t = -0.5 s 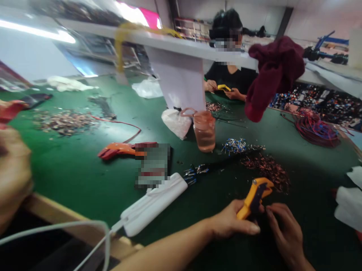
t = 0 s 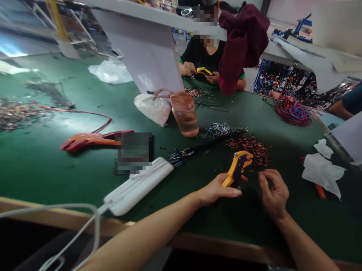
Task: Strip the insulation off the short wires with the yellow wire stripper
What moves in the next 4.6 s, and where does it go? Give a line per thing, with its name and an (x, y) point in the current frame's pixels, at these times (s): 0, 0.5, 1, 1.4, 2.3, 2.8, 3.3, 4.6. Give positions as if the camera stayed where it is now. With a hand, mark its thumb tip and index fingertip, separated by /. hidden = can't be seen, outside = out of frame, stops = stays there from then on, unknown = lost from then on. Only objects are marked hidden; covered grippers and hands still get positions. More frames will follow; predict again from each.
yellow and navy wire stripper: (238, 169) (242, 175) (241, 176) (242, 177) (222, 157) (234, 167) (239, 176) (241, 183)
left hand: (240, 195)/(245, 181) (243, 203)/(245, 193) (245, 203)/(243, 197) (248, 203)/(241, 200) (232, 172)/(233, 164) (236, 194)/(244, 182) (232, 212)/(246, 194) (231, 224)/(243, 204)
right hand: (261, 174)/(258, 177) (252, 180)/(249, 183) (251, 182)/(247, 183) (249, 182)/(245, 182) (257, 173)/(251, 175) (251, 155)/(250, 154) (224, 122)/(224, 122) (229, 146)/(228, 149)

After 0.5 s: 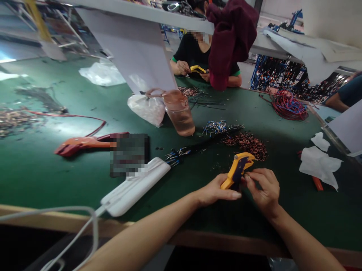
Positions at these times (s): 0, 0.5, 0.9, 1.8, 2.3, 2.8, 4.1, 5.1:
yellow and navy wire stripper: (238, 171) (238, 171) (238, 172) (217, 154) (230, 163) (235, 171) (236, 178) (218, 154)
left hand: (239, 198)/(243, 188) (241, 197)/(240, 193) (244, 197)/(238, 195) (228, 168)/(230, 160) (232, 189)/(240, 177) (228, 207)/(243, 189) (227, 218)/(240, 199) (222, 175)/(234, 163)
right hand: (248, 175)/(245, 178) (247, 177)/(243, 178) (245, 177)/(241, 177) (254, 168)/(248, 170) (247, 150)/(247, 150) (220, 119)/(220, 119) (225, 143)/(225, 146) (261, 194)/(251, 192)

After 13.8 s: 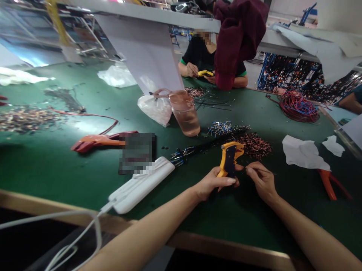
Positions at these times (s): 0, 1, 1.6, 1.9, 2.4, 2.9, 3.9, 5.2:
yellow and navy wire stripper: (229, 160) (234, 168) (232, 167) (226, 159) (221, 156) (227, 159) (230, 164) (231, 168)
short black wire: (262, 171) (257, 162) hidden hidden hidden hidden (266, 170) (279, 210)
left hand: (234, 181)/(241, 170) (235, 192)/(243, 183) (238, 187)/(237, 185) (230, 184)/(240, 170) (231, 182)/(239, 166) (235, 184)/(241, 167) (234, 191)/(243, 175) (243, 193)/(236, 189)
right hand: (248, 167)/(247, 171) (261, 159)/(260, 162) (260, 159)/(259, 162) (261, 159)/(260, 162) (254, 165)/(252, 171) (255, 164)/(254, 172) (255, 168)/(252, 174) (243, 179)/(239, 178)

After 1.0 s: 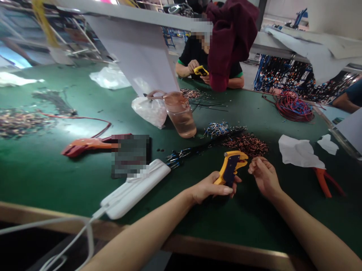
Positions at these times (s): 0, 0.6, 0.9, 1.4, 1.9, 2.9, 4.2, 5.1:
yellow and navy wire stripper: (230, 169) (228, 168) (222, 160) (217, 157) (223, 160) (226, 165) (227, 168) (229, 170)
short black wire: (253, 162) hidden hidden hidden hidden (261, 170) (275, 210) (253, 160)
left hand: (231, 193)/(240, 183) (234, 187)/(233, 186) (226, 185)/(236, 170) (227, 183)/(235, 167) (230, 185)/(237, 168) (230, 192)/(239, 175) (239, 193)/(232, 189) (229, 197)/(239, 183)
right hand: (257, 159)/(256, 162) (256, 159)/(255, 162) (257, 159)/(256, 162) (250, 165)/(249, 171) (251, 164)/(250, 172) (251, 168)/(248, 174) (240, 179)/(235, 179) (254, 161)/(250, 166)

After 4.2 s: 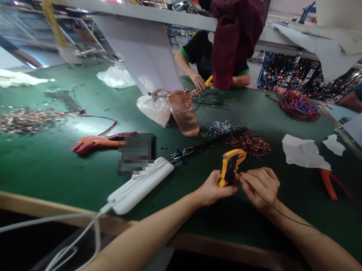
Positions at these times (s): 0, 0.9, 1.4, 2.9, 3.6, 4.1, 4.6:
yellow and navy wire stripper: (230, 168) (231, 169) (234, 175) (214, 156) (224, 157) (228, 156) (221, 148)
short black wire: (278, 211) (257, 160) (255, 164) hidden hidden hidden hidden
left hand: (242, 193)/(235, 189) (232, 196)/(242, 183) (233, 204)/(243, 190) (227, 184)/(235, 166) (230, 177)/(239, 165) (226, 177)/(238, 169) (223, 171)/(231, 163)
right hand: (242, 179)/(238, 178) (257, 161)/(253, 166) (253, 163)/(249, 169) (240, 179)/(238, 185) (233, 190)/(232, 198) (226, 197)/(224, 201) (250, 168)/(247, 178)

